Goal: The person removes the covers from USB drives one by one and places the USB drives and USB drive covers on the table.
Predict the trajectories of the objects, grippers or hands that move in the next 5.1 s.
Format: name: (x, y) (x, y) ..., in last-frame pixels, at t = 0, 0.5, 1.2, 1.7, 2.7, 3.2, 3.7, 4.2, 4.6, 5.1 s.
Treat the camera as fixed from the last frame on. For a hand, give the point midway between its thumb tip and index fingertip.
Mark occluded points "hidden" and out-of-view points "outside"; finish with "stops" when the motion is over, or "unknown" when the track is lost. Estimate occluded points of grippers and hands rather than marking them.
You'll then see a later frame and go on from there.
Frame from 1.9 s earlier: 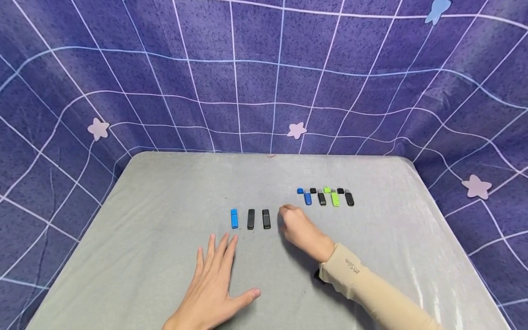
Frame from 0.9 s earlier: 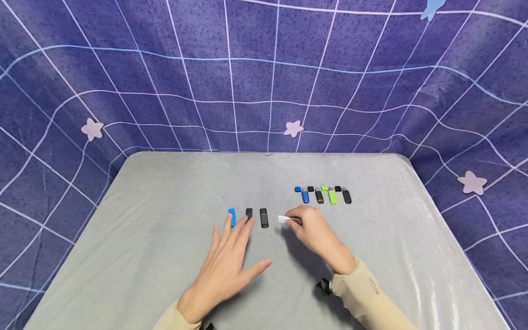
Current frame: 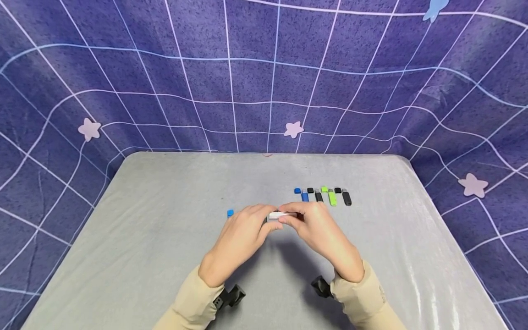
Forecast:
white USB drive: (281, 215) (279, 218) (279, 219) (278, 218) (304, 198) (306, 196) (310, 194) (303, 192) (299, 185) (294, 189)
white USB cap: (272, 215) (273, 218) (272, 219) (271, 218) (248, 204) (250, 202) (253, 204) (259, 196) (271, 183) (280, 182)
left hand: (275, 220) (275, 222) (268, 229) (269, 227) (247, 204) (249, 202) (252, 204) (256, 198) (267, 186) (274, 184)
right hand: (273, 217) (272, 218) (271, 223) (271, 221) (297, 199) (299, 197) (302, 194) (297, 192) (295, 184) (291, 187)

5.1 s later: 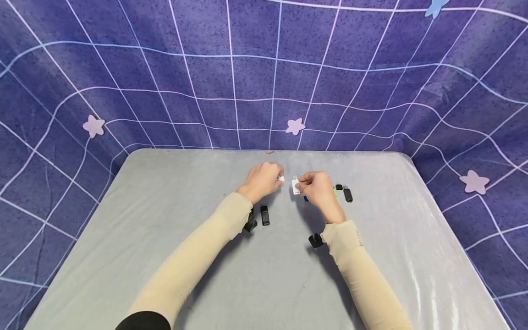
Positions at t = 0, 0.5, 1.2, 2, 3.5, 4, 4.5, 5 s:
white USB drive: (295, 186) (293, 193) stops
black USB drive: (265, 218) (265, 218) (265, 218) (265, 218) (265, 218) (264, 221) (274, 218) (284, 214)
black USB cap: (264, 209) (264, 209) (264, 209) (264, 209) (264, 209) (269, 210) (274, 212) (279, 213)
left hand: (276, 180) (280, 188) (281, 191) (281, 190) (225, 244) (217, 249) (221, 248) (238, 245)
right hand: (293, 183) (289, 192) (291, 195) (290, 194) (262, 233) (252, 217) (259, 221) (278, 219)

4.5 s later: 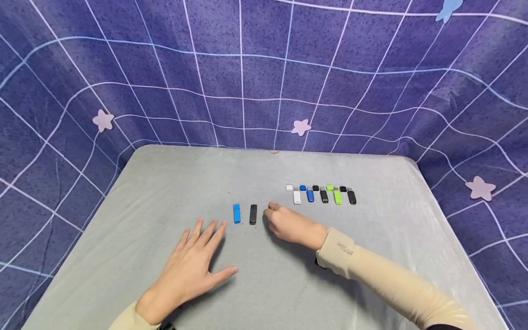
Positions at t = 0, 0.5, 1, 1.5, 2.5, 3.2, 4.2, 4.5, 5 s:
black USB drive: (278, 217) (288, 213) (292, 222) (292, 234) (288, 237) (288, 242) (290, 249) (289, 245) (288, 244)
black USB cap: (278, 211) (283, 213) (281, 224) (280, 236) (278, 239) (279, 242) stops
left hand: (226, 245) (242, 242) (268, 228) (283, 234) (272, 248) (272, 251) (267, 257) (272, 255) (274, 256)
right hand: (263, 219) (283, 218) (279, 225) (281, 236) (276, 236) (278, 246) (280, 255) stops

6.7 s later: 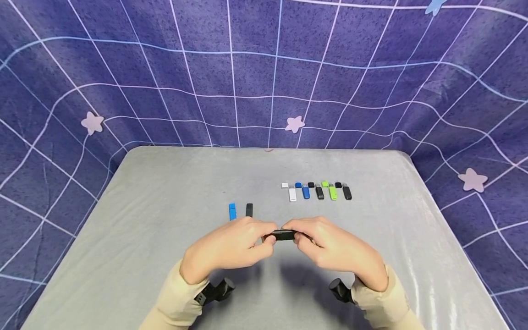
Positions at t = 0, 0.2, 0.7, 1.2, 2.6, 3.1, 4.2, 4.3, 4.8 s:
black USB drive: (285, 235) (289, 234) (289, 233) (289, 230) (296, 229) (290, 225) (289, 214) stops
black USB cap: (273, 235) (276, 235) (277, 233) (279, 231) (283, 226) (278, 225) (279, 213) stops
left hand: (261, 243) (260, 241) (259, 238) (260, 235) (270, 235) (270, 235) (269, 220) stops
right hand: (284, 238) (286, 236) (286, 236) (284, 232) (279, 236) (286, 225) (280, 217) stops

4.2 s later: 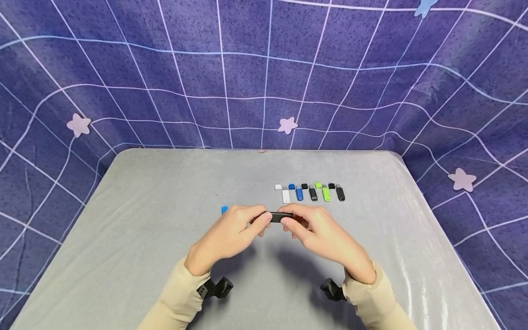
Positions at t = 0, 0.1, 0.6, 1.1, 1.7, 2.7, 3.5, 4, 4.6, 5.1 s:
black USB drive: (281, 217) (281, 217) (280, 218) (282, 224) (279, 226) (282, 228) (283, 224) (281, 231) (316, 209) (307, 208)
black USB cap: (271, 216) (272, 217) (271, 218) (270, 223) (269, 225) (268, 227) (270, 223) (268, 230) (221, 214) (232, 215)
left hand: (261, 224) (261, 224) (260, 224) (261, 231) (260, 235) (262, 239) (262, 234) (257, 241) (216, 220) (232, 216)
right hand: (273, 220) (273, 220) (273, 220) (272, 230) (274, 233) (269, 239) (269, 236) (267, 242) (308, 216) (300, 209)

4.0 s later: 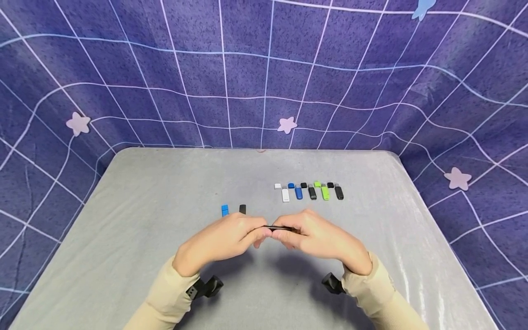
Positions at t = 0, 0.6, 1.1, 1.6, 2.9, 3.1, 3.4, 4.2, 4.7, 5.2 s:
black USB drive: (282, 228) (316, 207) (308, 206) (302, 205) (288, 188) (286, 187) (283, 187) (280, 186) (277, 183) (276, 183)
black USB cap: (269, 227) (222, 212) (234, 212) (243, 210) (256, 191) (257, 191) (255, 192) (256, 188) (258, 183) (259, 183)
left hand: (259, 238) (218, 218) (234, 214) (239, 209) (251, 193) (251, 192) (250, 192) (252, 190) (253, 184) (254, 184)
right hand: (268, 239) (309, 214) (301, 207) (296, 208) (282, 192) (280, 191) (278, 191) (273, 188) stops

